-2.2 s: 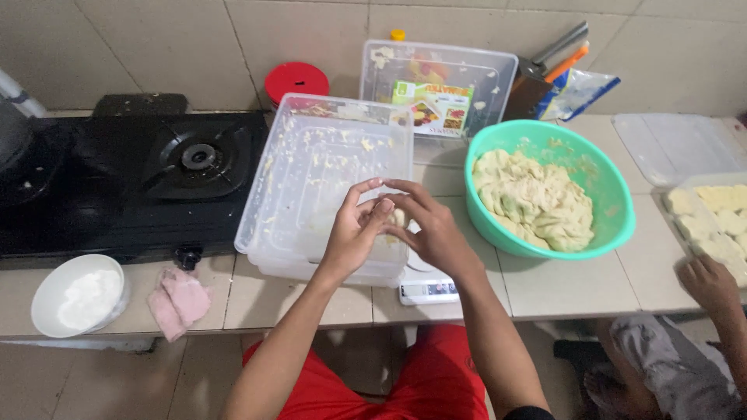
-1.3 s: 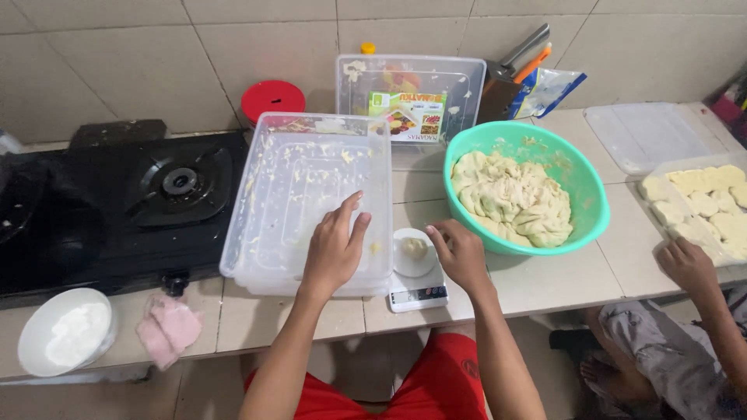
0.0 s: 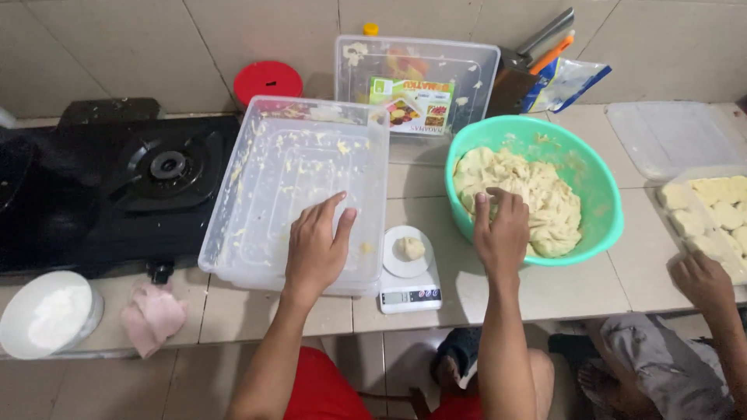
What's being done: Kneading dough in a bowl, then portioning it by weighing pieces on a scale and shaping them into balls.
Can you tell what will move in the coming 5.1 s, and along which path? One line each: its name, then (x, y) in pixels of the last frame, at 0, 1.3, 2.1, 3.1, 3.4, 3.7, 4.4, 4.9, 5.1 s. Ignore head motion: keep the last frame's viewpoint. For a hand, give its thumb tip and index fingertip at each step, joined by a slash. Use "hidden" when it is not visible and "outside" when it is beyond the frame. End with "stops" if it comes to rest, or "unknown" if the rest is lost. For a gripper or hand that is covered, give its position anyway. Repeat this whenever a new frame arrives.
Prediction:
small pale dough ball: (411, 247) (411, 247) (399, 243) (399, 243) (400, 241) (400, 242) (399, 242) (341, 254) (299, 214)
left hand: (353, 208)/(347, 196) (343, 207)/(330, 194) (349, 202)/(332, 190) (352, 204)/(335, 190) (352, 203)/(335, 190) (351, 203)/(334, 190) (352, 206)/(339, 189) (359, 251)/(358, 232) (322, 199)/(309, 202)
right hand: (481, 195)/(490, 195) (452, 241)/(456, 249) (393, 264)/(405, 237) (392, 251)/(406, 227) (396, 250)/(408, 229) (397, 251)/(408, 231) (399, 253)/(402, 234) (378, 279)/(373, 241) (362, 160)/(346, 153)

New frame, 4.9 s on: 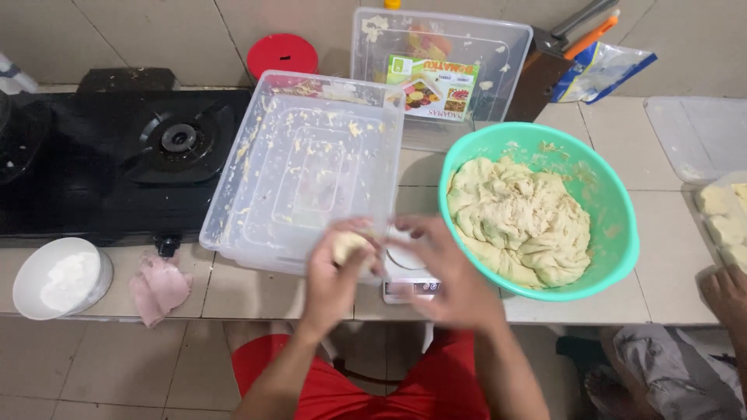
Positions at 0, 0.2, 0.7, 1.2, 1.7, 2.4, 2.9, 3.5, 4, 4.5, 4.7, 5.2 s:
small pale dough ball: (349, 247) (311, 203) (320, 203) (319, 203) (318, 204) (321, 202) (317, 203) (359, 241) (411, 234) (414, 250) (408, 257) (391, 276)
left hand: (368, 245)/(369, 225) (334, 188)/(321, 191) (335, 189)/(322, 175) (334, 188)/(321, 175) (333, 188)/(319, 177) (345, 195)/(320, 176) (344, 197)/(325, 185) (303, 227)/(379, 217) (311, 242)/(383, 233) (340, 242)/(368, 216) (334, 240)/(344, 193) (332, 263)/(383, 217)
right hand: (386, 275)/(382, 236) (379, 149)/(363, 141) (355, 143)/(354, 144) (364, 137)/(361, 136) (372, 135)/(370, 132) (517, 212)/(509, 180) (499, 221)/(502, 213) (338, 264)/(341, 221) (390, 219)/(387, 215) (392, 230)/(392, 246) (356, 293)/(347, 226) (456, 283)/(399, 260)

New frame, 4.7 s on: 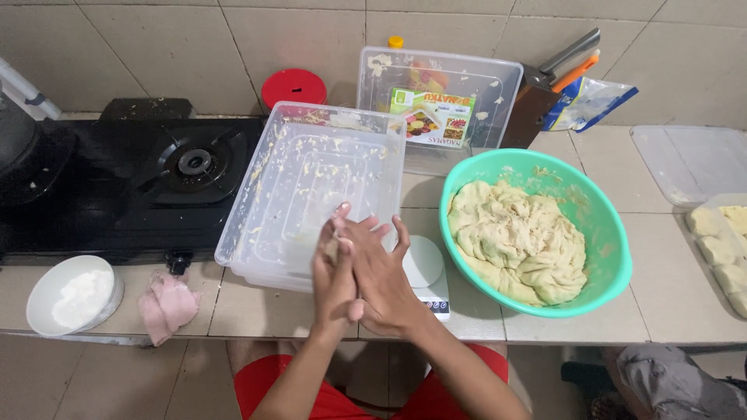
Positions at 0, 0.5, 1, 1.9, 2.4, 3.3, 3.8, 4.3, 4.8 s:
small pale dough ball: (412, 268) (397, 286) (352, 260) (403, 298) (400, 305) (395, 317) (418, 320) (381, 306) (349, 293)
left hand: (344, 251)/(352, 210) (342, 272)/(388, 232) (359, 260)/(367, 231) (388, 301)/(379, 238) (399, 315)/(400, 315) (385, 318)/(406, 281) (404, 363)/(414, 304) (356, 303)/(353, 274) (381, 301)/(378, 283)
right hand: (364, 301)/(355, 239) (457, 291)/(404, 270) (424, 286)/(398, 251) (470, 314)/(407, 296) (404, 324)/(377, 296) (431, 341)/(397, 305) (438, 311)/(399, 303) (357, 370)/(339, 279) (359, 307)/(353, 276)

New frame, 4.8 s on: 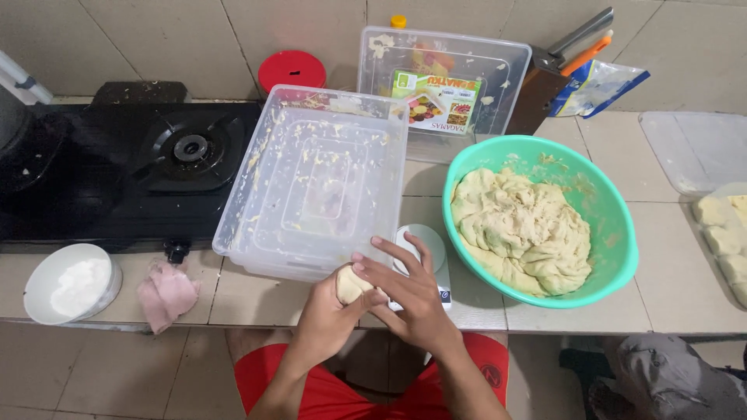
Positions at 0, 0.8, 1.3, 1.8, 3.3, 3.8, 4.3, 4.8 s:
small pale dough ball: (353, 283) (373, 288) (370, 285) (364, 282) (406, 219) (401, 222) (391, 222) (395, 214)
left hand: (384, 292)/(382, 273) (368, 283)/(358, 230) (368, 284)/(365, 234) (381, 293)/(369, 239) (404, 221)/(398, 186) (404, 230)/(403, 193) (397, 221)/(405, 203) (393, 221)/(399, 197)
right hand: (363, 298)/(357, 266) (356, 298)/(362, 254) (357, 294)/(364, 261) (358, 299)/(359, 263) (411, 230)/(424, 195) (405, 229)/(407, 213) (405, 233)/(401, 221) (377, 244)/(423, 181)

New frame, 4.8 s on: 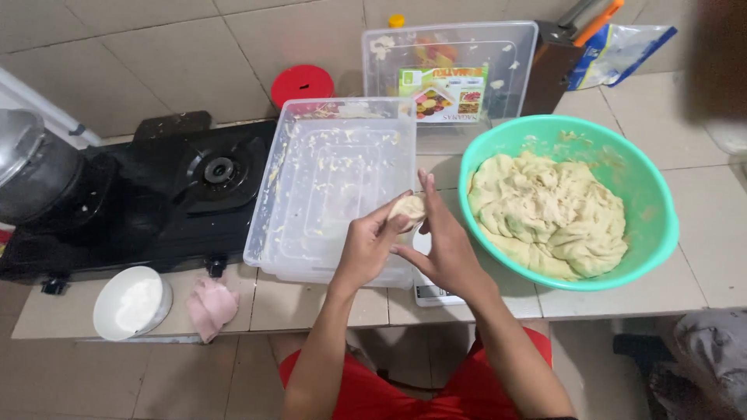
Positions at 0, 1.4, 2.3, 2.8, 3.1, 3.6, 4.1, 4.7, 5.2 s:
small pale dough ball: (407, 211) (402, 221) (404, 221) (411, 218) (408, 224) (405, 215) (390, 219) (404, 217) (400, 213)
left hand: (407, 218)/(411, 194) (402, 214)/(406, 219) (420, 234)/(405, 195) (408, 222)/(398, 197) (425, 238)/(412, 213) (405, 216)/(403, 198) (402, 218)/(404, 222) (404, 217)/(405, 202) (412, 221)/(409, 205)
right hand: (392, 242)/(428, 176) (398, 229)/(392, 204) (392, 230)/(393, 199) (391, 223)/(391, 193) (403, 227)/(405, 211) (409, 225)/(401, 199) (396, 242)/(384, 198) (394, 233)/(396, 197) (390, 238)/(391, 183)

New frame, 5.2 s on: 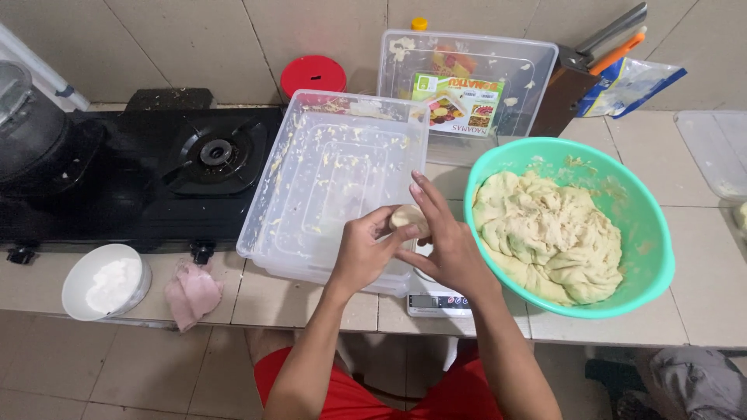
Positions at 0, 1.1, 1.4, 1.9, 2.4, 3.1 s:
left hand: (419, 231)/(417, 213) (431, 247)/(422, 229) (425, 240)/(414, 228) (409, 226)/(411, 215) (414, 233)/(390, 180) (416, 236)/(391, 180)
right hand: (395, 245)/(405, 189) (402, 241)/(404, 191) (394, 239)/(400, 197) (386, 246)/(399, 193) (391, 247)/(394, 199) (391, 250)/(394, 199)

